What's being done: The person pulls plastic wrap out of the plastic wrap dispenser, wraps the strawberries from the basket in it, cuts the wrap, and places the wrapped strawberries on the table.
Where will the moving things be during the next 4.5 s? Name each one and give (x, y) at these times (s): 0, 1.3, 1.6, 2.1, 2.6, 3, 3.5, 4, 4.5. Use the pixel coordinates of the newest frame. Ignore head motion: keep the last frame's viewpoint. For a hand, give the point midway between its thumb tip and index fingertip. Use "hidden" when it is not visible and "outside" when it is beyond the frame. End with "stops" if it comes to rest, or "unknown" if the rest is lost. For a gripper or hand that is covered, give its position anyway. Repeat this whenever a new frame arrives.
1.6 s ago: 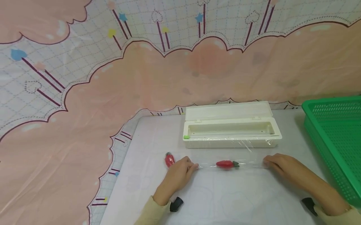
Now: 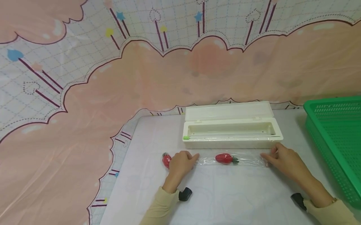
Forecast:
sheet of clear plastic wrap: (231, 159) (232, 160) (232, 160) (232, 159) (231, 160) (214, 160) (243, 159) stops
right hand: (262, 156) (260, 158) (261, 159) (263, 155) (247, 155) (222, 159) (204, 162) (197, 165) (197, 165)

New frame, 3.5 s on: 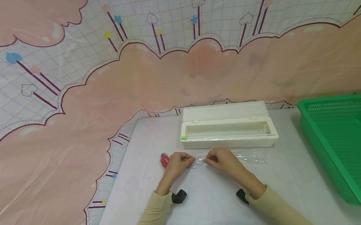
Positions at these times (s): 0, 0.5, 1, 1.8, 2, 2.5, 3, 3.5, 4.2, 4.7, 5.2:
green slide cutter tab: (184, 138) (184, 138) (184, 138) (184, 138) (184, 138) (184, 138) (186, 139) (188, 138) (192, 138) (195, 137) (198, 138)
left hand: (191, 159) (190, 159) (191, 159) (182, 148) (179, 142) (180, 138) (181, 138) (183, 138) (189, 138) (190, 138) (193, 138)
right hand: (202, 162) (195, 165) stops

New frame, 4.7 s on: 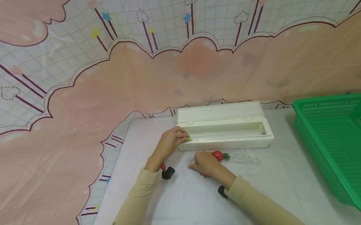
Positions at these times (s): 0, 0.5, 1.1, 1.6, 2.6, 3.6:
green slide cutter tab: (190, 139) (193, 139) (195, 139) (199, 138) (212, 138) (236, 137)
left hand: (185, 139) (188, 139) (191, 139) (195, 139) (209, 138) (231, 138)

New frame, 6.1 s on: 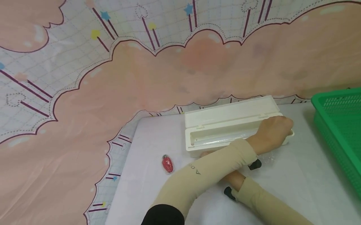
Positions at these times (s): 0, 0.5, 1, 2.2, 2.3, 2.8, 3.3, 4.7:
left hand: (284, 134) (269, 130) (225, 128) (183, 140) (183, 140) (187, 139) (186, 135) (200, 157)

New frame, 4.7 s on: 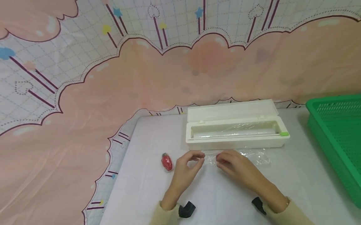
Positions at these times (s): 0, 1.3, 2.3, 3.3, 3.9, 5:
red strawberry with green top: (221, 159) (225, 164) (228, 172) (229, 173) (228, 170) (227, 173)
sheet of clear plastic wrap: (248, 157) (249, 157) (224, 165) (229, 164) (228, 162) (227, 167)
left hand: (201, 157) (210, 159) (199, 164) (220, 173) (219, 170) (217, 171)
right hand: (213, 163) (221, 164) (224, 173) stops

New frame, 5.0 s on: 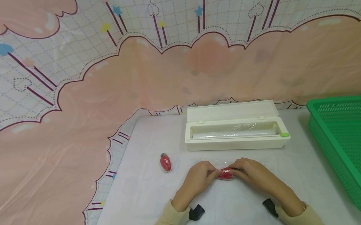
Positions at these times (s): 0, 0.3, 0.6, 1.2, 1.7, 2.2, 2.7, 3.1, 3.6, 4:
red strawberry with green top: (227, 174) (226, 173) (227, 173) (228, 171) (226, 172) (225, 171) (225, 170) (224, 165) (222, 161) (221, 159)
sheet of clear plastic wrap: (227, 167) (226, 168) (226, 169) (227, 170) (227, 171) (226, 170) (225, 170) (224, 166) (220, 166) (217, 168)
left hand: (216, 172) (220, 172) (221, 172) (220, 170) (221, 171) (221, 171) (220, 172) (218, 165) (215, 159) (215, 159)
right hand: (224, 172) (225, 171) (224, 170) (225, 172) (225, 173) (224, 172) (223, 171) (224, 166) (223, 161) (224, 159)

